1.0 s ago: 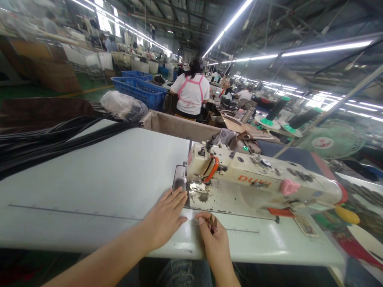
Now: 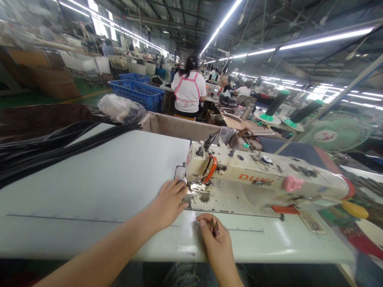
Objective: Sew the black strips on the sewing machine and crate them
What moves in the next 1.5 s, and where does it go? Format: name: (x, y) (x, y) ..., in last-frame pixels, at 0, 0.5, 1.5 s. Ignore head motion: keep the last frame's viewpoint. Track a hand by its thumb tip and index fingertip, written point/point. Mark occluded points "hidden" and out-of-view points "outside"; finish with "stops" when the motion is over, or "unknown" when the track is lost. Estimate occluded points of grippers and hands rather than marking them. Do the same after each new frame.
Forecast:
black strip: (186, 182) (188, 154) (162, 156)
left hand: (185, 201)/(189, 189) (189, 176)/(195, 171) (179, 187)/(182, 188)

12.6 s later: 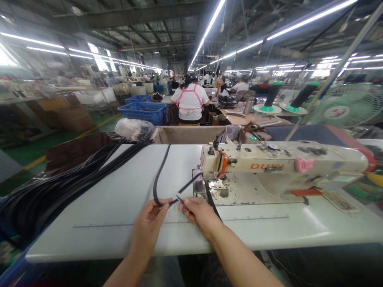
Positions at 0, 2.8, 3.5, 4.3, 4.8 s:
black strip: (157, 179) outside hidden hidden hidden
black strip: (206, 190) (204, 177) (209, 192) (209, 194) (208, 190)
small thread snips: (183, 202) (215, 213) (215, 222) (226, 220) (227, 221)
left hand: (169, 204)/(166, 202) outside/(6, 253) (198, 209)/(203, 196) (210, 210)/(211, 195) (207, 207)/(211, 196)
right hand: (183, 194)/(180, 208) (217, 214)/(213, 201) (218, 221)/(213, 203) (221, 214)/(216, 214) (221, 214)/(216, 216)

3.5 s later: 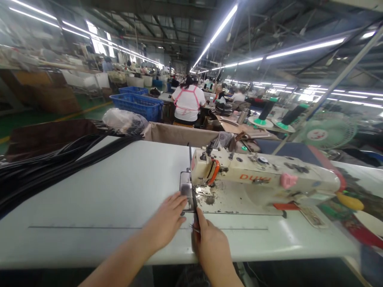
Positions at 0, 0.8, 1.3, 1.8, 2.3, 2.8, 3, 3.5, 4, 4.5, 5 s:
black strip: (194, 198) (195, 200) (194, 195) (192, 185) (191, 183) (191, 166) (191, 156) (176, 161) (171, 168) (175, 179) (170, 190)
small thread snips: (197, 230) (209, 228) (210, 229) (209, 230) (209, 230) (210, 233) (210, 234) (210, 234) (209, 234) (209, 235) (215, 240)
left hand: (181, 214)/(188, 200) (193, 216)/(197, 200) (191, 213)/(197, 202) (191, 207)/(195, 195) (190, 205)/(194, 193) (188, 187)/(194, 183) (193, 182)/(198, 179) (186, 187)/(188, 187) (184, 190)/(185, 192) (187, 205)/(190, 201) (189, 221)/(193, 203)
right hand: (200, 228)/(198, 209) (205, 222)/(199, 221) (204, 222)/(199, 223) (205, 225)/(199, 224) (205, 226)/(199, 225) (206, 227)/(200, 227) (206, 227)/(200, 228) (206, 229)/(200, 228) (205, 230)/(200, 228) (206, 229)/(199, 227) (207, 231)/(201, 231)

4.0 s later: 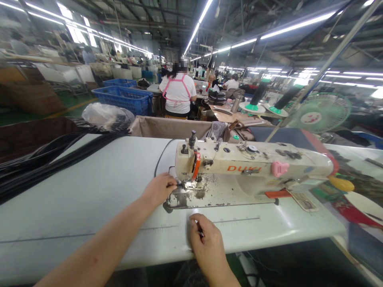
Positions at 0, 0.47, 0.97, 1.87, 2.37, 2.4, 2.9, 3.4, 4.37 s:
black strip: (157, 163) (162, 175) (157, 187) hidden hidden hidden (177, 222) (178, 224) (179, 227)
small thread snips: (199, 228) (199, 229) (204, 235) outside outside outside outside outside outside
left hand: (173, 185)/(175, 187) (178, 200)/(181, 196) (179, 216)/(184, 197) unknown
right hand: (195, 224)/(189, 223) (195, 224)/(189, 223) (196, 226)/(190, 227) outside outside outside outside outside outside

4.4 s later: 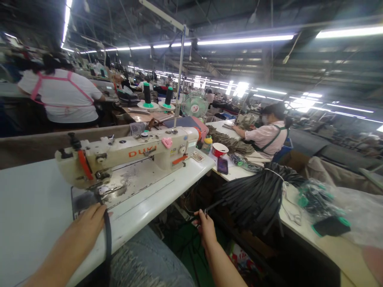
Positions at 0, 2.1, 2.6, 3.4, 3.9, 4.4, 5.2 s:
black strip: (108, 231) hidden (93, 182) (84, 169) (86, 164) (87, 160) (81, 160)
black strip: (187, 222) hidden hidden (128, 204) (105, 213) (103, 206) (103, 203)
small thread snips: (205, 214) hidden hidden (144, 218) (120, 217) (118, 214) (117, 209)

